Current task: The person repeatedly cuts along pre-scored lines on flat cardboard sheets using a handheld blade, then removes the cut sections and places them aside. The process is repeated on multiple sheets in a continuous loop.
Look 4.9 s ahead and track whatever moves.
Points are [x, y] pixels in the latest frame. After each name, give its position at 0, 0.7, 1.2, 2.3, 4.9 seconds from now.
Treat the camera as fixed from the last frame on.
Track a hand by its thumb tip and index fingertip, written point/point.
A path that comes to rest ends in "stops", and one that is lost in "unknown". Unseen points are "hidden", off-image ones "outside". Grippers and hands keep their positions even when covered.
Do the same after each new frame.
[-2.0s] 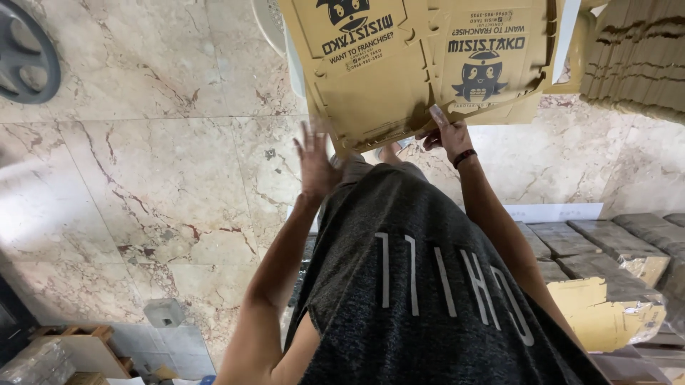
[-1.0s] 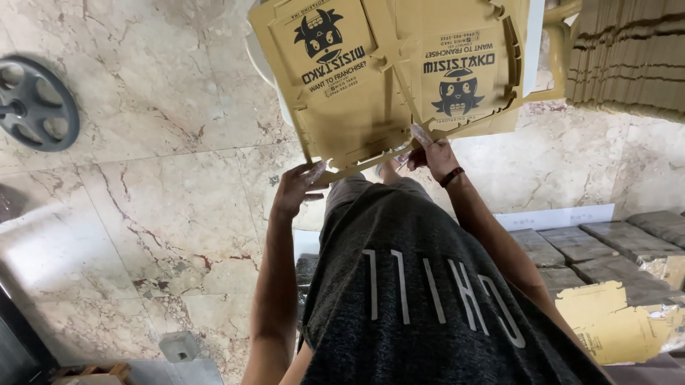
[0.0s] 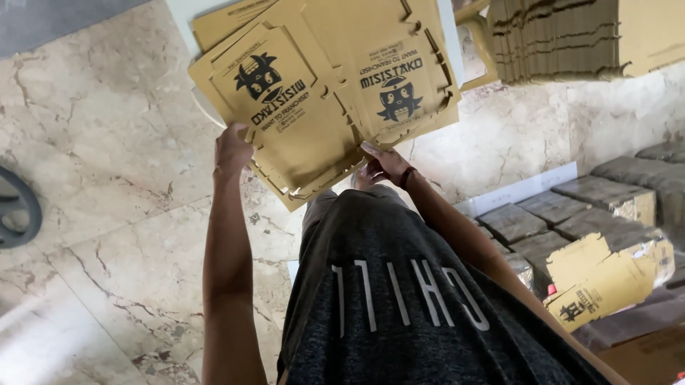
die-cut cardboard waste frame: [330, 83] [337, 89] [333, 79] [331, 76] outside
left hand: [249, 149]/[249, 128] [249, 153]/[251, 128] [251, 149]/[247, 128] [243, 137]/[246, 131] [119, 15]/[100, 3]
right hand: [361, 146]/[362, 162] [458, 84]/[463, 81] [423, 54]/[431, 37] [435, 19]/[427, 7] outside

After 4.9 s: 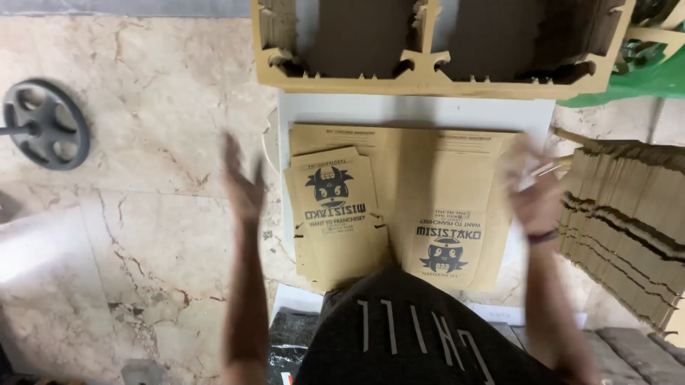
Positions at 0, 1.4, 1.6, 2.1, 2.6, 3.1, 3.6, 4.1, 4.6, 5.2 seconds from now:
bunch of printed cardboard box cutouts: [337, 219] [486, 255] [677, 280] outside outside stops
stack of pre-scored printed cardboard sheets: [405, 203] [405, 203] [405, 203] [405, 203] [405, 203] [392, 207] [387, 209] [378, 206] [382, 208] [383, 206]
left hand: [237, 170]/[225, 139] [434, 300]/[419, 260] [563, 320]/[552, 271] [668, 338]/[640, 289] [662, 313]/[633, 292] [311, 230]/[289, 231] [311, 248]/[300, 235] [309, 256]/[298, 240] stops
right hand: [547, 164]/[532, 144] [535, 316]/[551, 300] outside outside outside [472, 264]/[479, 261] [479, 258]/[490, 252] [478, 256]/[495, 252] [475, 261]/[483, 258] [476, 258]/[484, 257]

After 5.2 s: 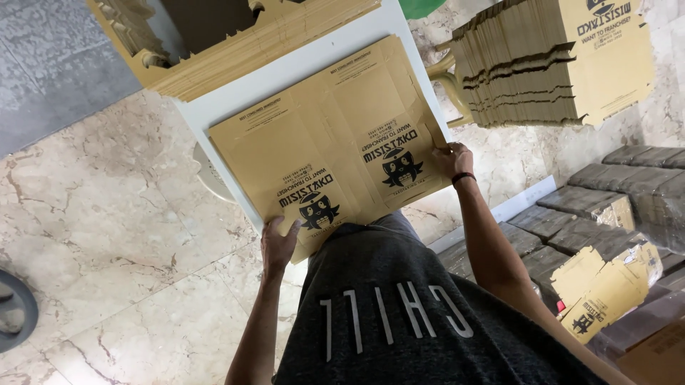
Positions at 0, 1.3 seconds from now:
right hand: [434, 153]/[440, 150] [436, 147]/[450, 124]

